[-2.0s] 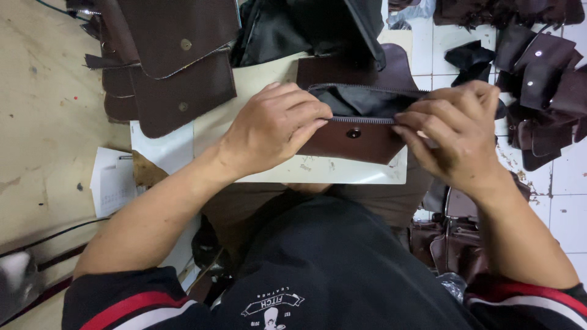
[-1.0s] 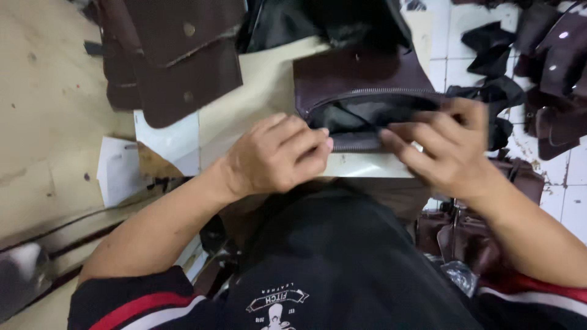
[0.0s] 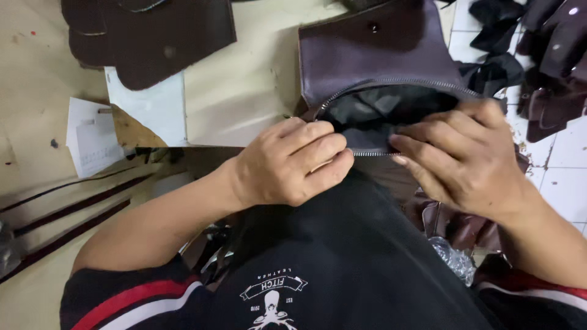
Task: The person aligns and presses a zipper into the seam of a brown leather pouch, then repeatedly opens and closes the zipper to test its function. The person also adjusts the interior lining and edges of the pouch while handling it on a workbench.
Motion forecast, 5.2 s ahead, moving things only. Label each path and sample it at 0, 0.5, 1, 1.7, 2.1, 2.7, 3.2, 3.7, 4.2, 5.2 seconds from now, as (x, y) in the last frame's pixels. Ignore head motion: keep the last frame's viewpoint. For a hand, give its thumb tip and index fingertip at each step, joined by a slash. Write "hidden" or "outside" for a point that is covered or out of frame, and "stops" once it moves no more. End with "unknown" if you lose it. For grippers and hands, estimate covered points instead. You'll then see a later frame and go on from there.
brown leather pouch with zipper and black lining: (383, 92) (367, 79) (371, 77) (370, 77) (370, 72) (379, 69) (388, 69) (382, 73) (367, 75) (356, 81)
left hand: (344, 149)/(346, 156) (347, 124)/(342, 140) (352, 122)/(349, 134) (350, 115)/(352, 132) (356, 124)/(350, 139) (351, 122)/(360, 86) (354, 79)/(348, 81) (338, 60)/(334, 71) (313, 46)/(331, 51) (310, 56)/(314, 57)
right hand: (393, 154)/(394, 140) (367, 134)/(370, 128) (364, 125)/(387, 128) (380, 135)/(379, 130) (388, 100)/(389, 111) (428, 124)/(417, 83) (426, 104)/(423, 93) (431, 83)/(427, 84) (434, 62)/(429, 74) (375, 77)/(371, 68)

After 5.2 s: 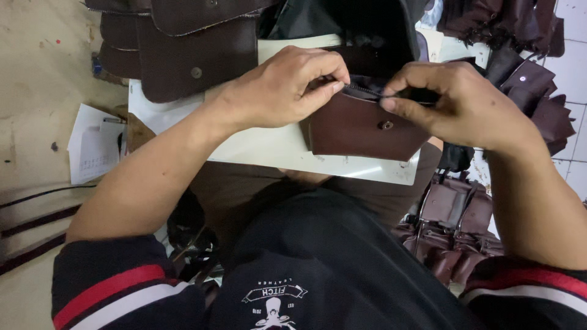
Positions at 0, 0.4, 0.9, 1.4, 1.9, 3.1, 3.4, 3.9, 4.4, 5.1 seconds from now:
brown leather pouch with zipper and black lining: (371, 110) (368, 109) (370, 106) (381, 104) (381, 105) (365, 111) (363, 113) (359, 113) stops
left hand: (336, 86)/(339, 88) (331, 88)/(334, 88) (332, 84)/(331, 85) (336, 82)/(337, 81) (337, 88)/(334, 82) (328, 81)/(323, 87) (324, 86)/(320, 90) (321, 89)/(320, 91) (320, 90)/(325, 89) (321, 103)/(333, 93)
right hand: (388, 108)/(383, 101) (383, 95)/(378, 102) (400, 106)/(400, 102) (420, 116)/(408, 95) (421, 107)/(424, 102) (386, 97)/(382, 94) (387, 101)/(378, 97) (371, 104)/(366, 99) (371, 104)/(356, 94) (371, 103)/(353, 96)

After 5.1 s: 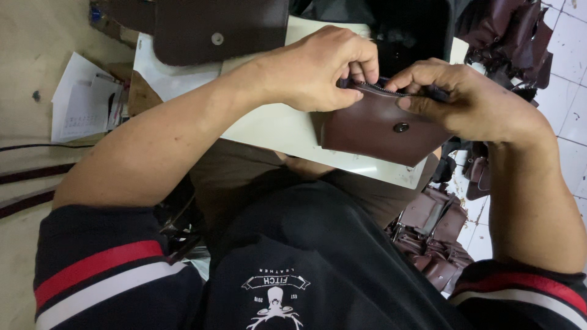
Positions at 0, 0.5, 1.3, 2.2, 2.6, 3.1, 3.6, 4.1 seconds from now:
left hand: (354, 94)/(369, 86) (357, 95)/(358, 91) (373, 86)/(360, 90) (368, 91)/(357, 89) (361, 90)/(358, 81) (361, 91)/(360, 84) (357, 93)/(358, 85) (353, 90)/(352, 84)
right hand: (405, 103)/(386, 92) (422, 118)/(413, 94) (408, 113)/(405, 106) (396, 113)/(394, 104) (409, 128)/(400, 94) (403, 108)/(399, 102) (396, 105)/(388, 85) (425, 127)/(421, 111)

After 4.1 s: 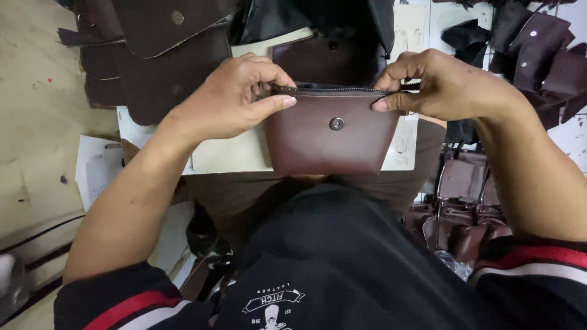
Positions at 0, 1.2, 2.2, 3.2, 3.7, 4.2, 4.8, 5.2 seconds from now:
brown leather pouch with zipper and black lining: (333, 110) (353, 132) (359, 154) (351, 127) (349, 97) (338, 87) (339, 91) (339, 95)
left hand: (292, 101)/(292, 95) (297, 189)/(301, 190) (291, 212)/(305, 203) (331, 173)/(329, 176) (341, 100)/(336, 95) (325, 84)/(334, 80) (318, 90)/(327, 92) (316, 96)/(318, 98)
right hand: (384, 110)/(378, 95) (396, 163)/(387, 168) (383, 192)/(390, 208) (384, 170)/(375, 167) (390, 106)/(383, 91) (387, 93)/(366, 86) (386, 103)/(366, 94) (390, 108)/(364, 97)

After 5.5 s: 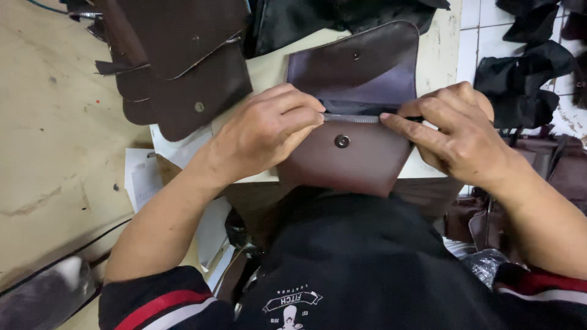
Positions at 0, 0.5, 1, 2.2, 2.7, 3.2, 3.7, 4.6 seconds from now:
brown leather pouch with zipper and black lining: (349, 116) (351, 119) (348, 123) (349, 122) (364, 95) (361, 128) (357, 132) (358, 106)
left hand: (319, 121)/(317, 121) (311, 125)/(304, 120) (302, 130)/(300, 127) (309, 126)/(295, 130) (304, 143)/(301, 148) (329, 194)/(327, 195) (336, 205)/(341, 198) (364, 159)/(365, 166)
right hand: (419, 122)/(384, 115) (425, 123)/(397, 113) (423, 129)/(398, 117) (404, 129)/(406, 118) (430, 143)/(416, 137) (416, 161)/(424, 177) (412, 167)/(410, 176) (428, 150)/(416, 145)

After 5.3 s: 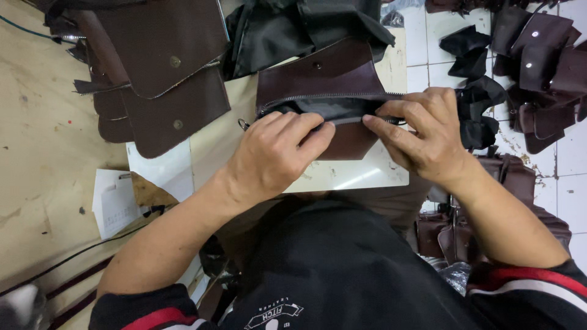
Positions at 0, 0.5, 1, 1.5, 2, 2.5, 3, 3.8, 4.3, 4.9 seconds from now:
brown leather pouch with zipper and black lining: (323, 105) (325, 114) (318, 165) (299, 187) (293, 170) (303, 169) (310, 168) (290, 175) (293, 185) (299, 184)
left hand: (315, 126)/(329, 127) (280, 148)/(283, 155) (272, 174)/(261, 166) (321, 143)/(332, 126) (320, 117)/(321, 107) (310, 153)/(310, 139) (325, 152)/(314, 153) (308, 190)/(309, 185) (302, 200)/(308, 195) (303, 190)/(306, 188)
right hand: (375, 122)/(366, 117) (370, 145)/(395, 153) (295, 261)/(298, 222) (370, 175)/(350, 151) (353, 157)/(337, 139) (331, 135)/(327, 136) (323, 130)/(338, 131) (303, 135)/(315, 134) (310, 168)/(295, 149) (322, 187)/(303, 174)

